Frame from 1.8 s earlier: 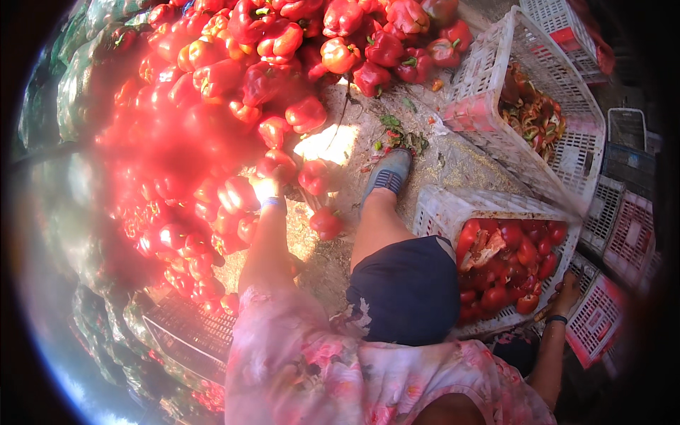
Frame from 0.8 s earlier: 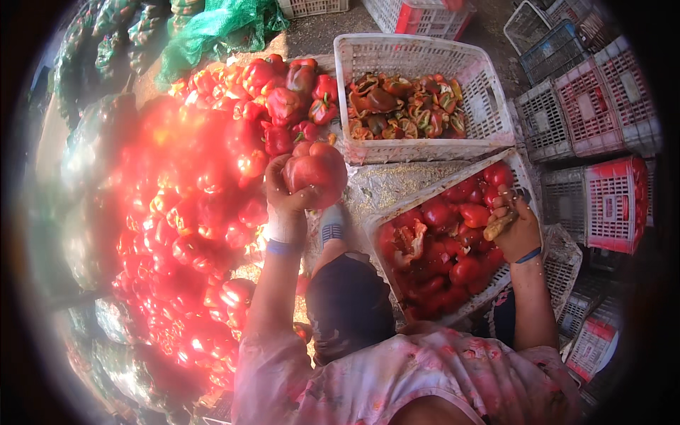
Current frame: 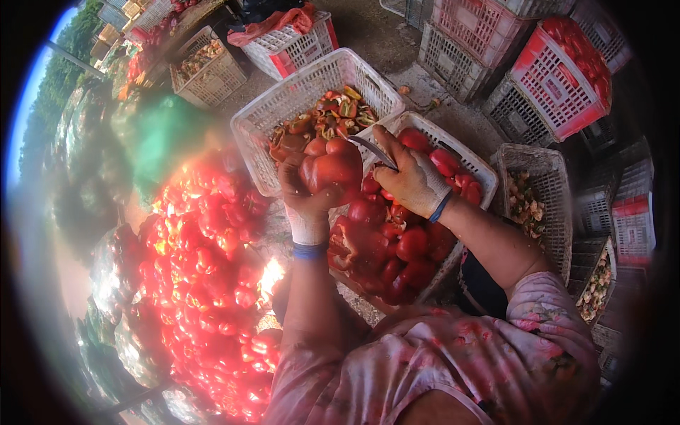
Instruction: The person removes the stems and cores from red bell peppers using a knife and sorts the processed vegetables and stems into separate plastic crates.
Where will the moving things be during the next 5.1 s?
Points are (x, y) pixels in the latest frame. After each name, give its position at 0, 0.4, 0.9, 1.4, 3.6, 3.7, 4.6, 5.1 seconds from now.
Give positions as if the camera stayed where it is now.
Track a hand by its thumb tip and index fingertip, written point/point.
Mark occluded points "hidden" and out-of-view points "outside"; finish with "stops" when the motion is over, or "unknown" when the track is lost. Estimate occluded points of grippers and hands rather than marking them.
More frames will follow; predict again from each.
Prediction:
curved knife with wooden handle: (380, 156) (386, 175) (382, 187) (412, 161) (446, 181) (446, 183) (405, 197) (360, 200)
red bell pepper: (331, 170) (353, 172) (343, 158) (376, 165) (437, 144) (437, 143) (388, 207) (357, 210)
left hand: (337, 185)/(304, 155) (353, 174)/(330, 146) (318, 158)/(329, 145) (360, 160)/(355, 150) (373, 247)/(347, 235) (372, 246)/(346, 234) (398, 230)/(386, 211) (284, 185)/(293, 183)
right hand: (374, 163)/(371, 121) (377, 184)/(374, 160) (375, 194)/(373, 160) (383, 161)/(381, 138) (459, 119)/(434, 129) (457, 122)/(432, 130) (383, 191)/(377, 203) (354, 228)/(348, 200)

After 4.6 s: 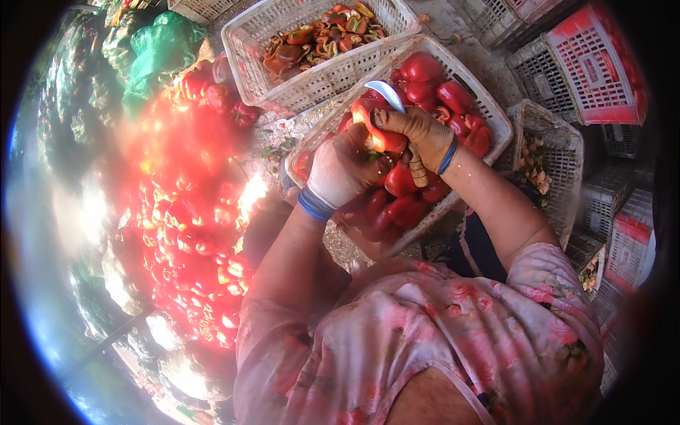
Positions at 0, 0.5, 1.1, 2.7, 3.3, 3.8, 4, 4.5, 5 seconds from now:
curved knife with wooden handle: (402, 119) (349, 116) (392, 116) (388, 153) (281, 113) (384, 137) (407, 133) (431, 114) (431, 148)
red bell pepper: (379, 127) (344, 127) (371, 101) hidden hidden hidden hidden hidden hidden
red bell pepper: hidden hidden hidden (238, 239) (240, 107) (354, 77) (327, 67) (390, 106) (394, 103)
left hand: (389, 158)/(378, 133) (256, 90)/(268, 89) (344, 88)/(323, 65) (242, 238)/(239, 239) (267, 143)/(213, 99) (336, 80)/(322, 65) (307, 69)/(320, 56) (388, 100)/(383, 84) (387, 88)/(391, 76)
right hand: (375, 105)/(367, 121) (338, 148)/(335, 115) (363, 105)/(367, 110) (375, 139)/(375, 143) (264, 132)/(296, 141) (374, 147)/(385, 162) (394, 137)/(394, 137) (400, 110)/(395, 90) (415, 106)/(402, 108)

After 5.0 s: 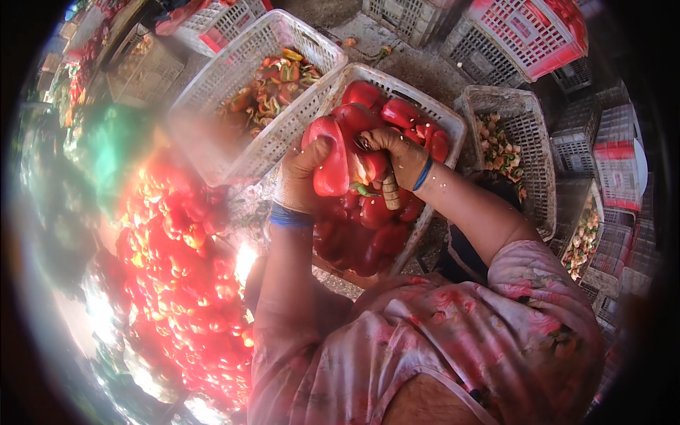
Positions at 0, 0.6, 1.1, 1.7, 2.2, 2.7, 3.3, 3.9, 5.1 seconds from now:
curved knife with wooden handle: (389, 183) (384, 200) (441, 116) (407, 134) (400, 165) (391, 155) (400, 140) (399, 146) (425, 125)
red bell pepper: (342, 154) (337, 161) (420, 82) (378, 119) (381, 156) (371, 165) (393, 153) (390, 154) hidden
left hand: (330, 145)/(332, 126) (329, 158)/(322, 129) (348, 180)/(330, 173) (378, 162)/(351, 124) (389, 172)/(372, 154) (339, 140)/(355, 145) (314, 127)/(332, 147) (320, 128)/(330, 144) (277, 308)/(268, 317)
right hand: (362, 149)/(351, 154) (357, 142)/(348, 154) (423, 77)/(408, 82) (381, 102)/(369, 114) (376, 153)/(362, 141) (369, 161)/(360, 154) (398, 152)/(407, 145) (396, 170)/(407, 146) (421, 136)/(424, 119)

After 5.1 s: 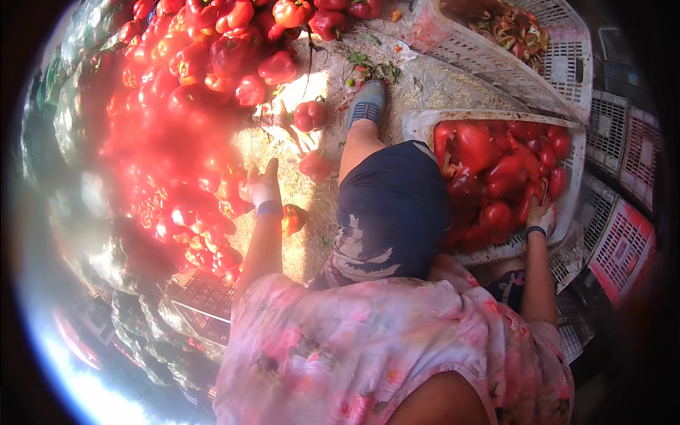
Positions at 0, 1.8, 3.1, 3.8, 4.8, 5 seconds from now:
curved knife with wooden handle: (544, 197) (539, 182) (563, 219) (591, 222) (524, 190) (537, 183)
red bell pepper: (240, 188) (597, 150) (591, 220) (606, 212) (607, 188) (605, 199)
left hand: (283, 163)/(260, 160) (565, 110)/(563, 105) (581, 217)/(581, 172) (579, 188)/(568, 143) (592, 137)/(580, 151) (593, 175)/(580, 143)
right hand: (535, 197)/(546, 193) (530, 182)/(533, 159) (574, 205)/(558, 195) (596, 212)/(592, 187) (515, 199)/(524, 190) (525, 190)/(534, 186)

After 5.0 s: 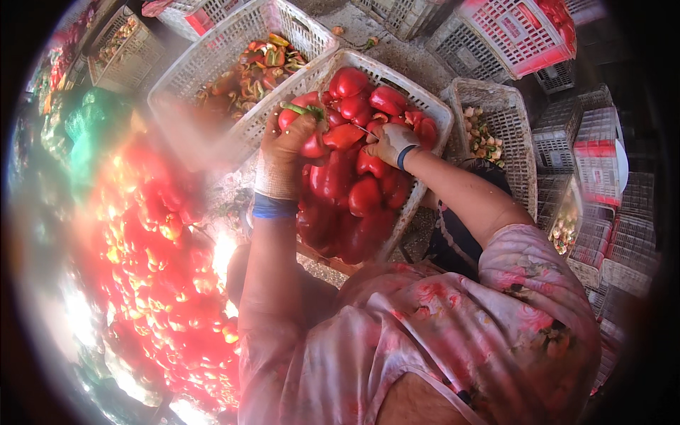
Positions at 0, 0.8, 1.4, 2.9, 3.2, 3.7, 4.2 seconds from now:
curved knife with wooden handle: (368, 132) (368, 121) (376, 109) hidden hidden (464, 97) (406, 100)
red bell pepper: (304, 125) (345, 136) (331, 127) hidden hidden hidden hidden
left hand: (306, 115)/(299, 101) (358, 136)/(345, 116) (330, 117)/(338, 114) (232, 184)/(222, 183) (210, 254)/(195, 259) (221, 255)/(212, 256) (224, 238)/(213, 239)
right hand: (366, 150)/(371, 135) (348, 122)/(349, 125) (362, 98)/(353, 111) (508, 152)/(510, 145) (526, 125)/(526, 119) (454, 76)/(457, 67) (383, 87)/(391, 80)

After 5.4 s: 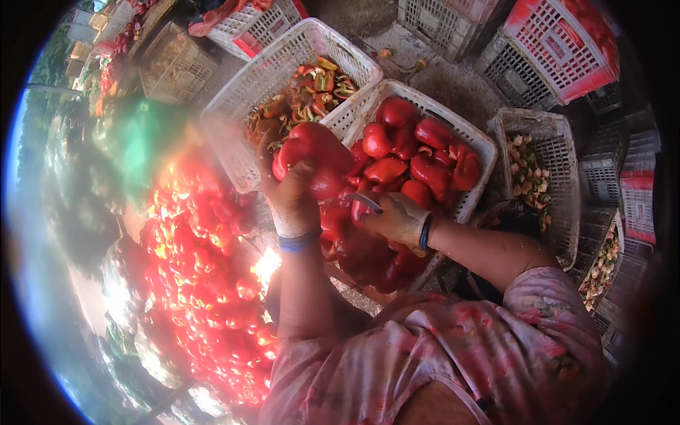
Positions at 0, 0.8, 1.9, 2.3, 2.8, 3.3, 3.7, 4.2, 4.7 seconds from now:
curved knife with wooden handle: (373, 205) (406, 169) (453, 139) (449, 135) (414, 168) (423, 156) (402, 151) (404, 153) (400, 166)
red bell pepper: (313, 160) (370, 194) (344, 167) (373, 161) (391, 173) (397, 168) (383, 162) (382, 158) (357, 156)
left hand: (313, 164)/(277, 134) (366, 191)/(371, 176) (333, 151)/(345, 147) (395, 168)/(376, 152) (421, 197)/(399, 170) (422, 185)/(399, 154) (398, 177)/(364, 141) (394, 172)/(375, 139) (370, 163)/(356, 149)
right hand: (363, 212)/(360, 185) (378, 191)/(373, 174) (459, 146)/(463, 142) (423, 140)/(429, 129) (397, 158)/(391, 161) (407, 149)/(396, 149) (384, 151)/(394, 145) (384, 153)/(397, 149) (384, 168)/(371, 150)

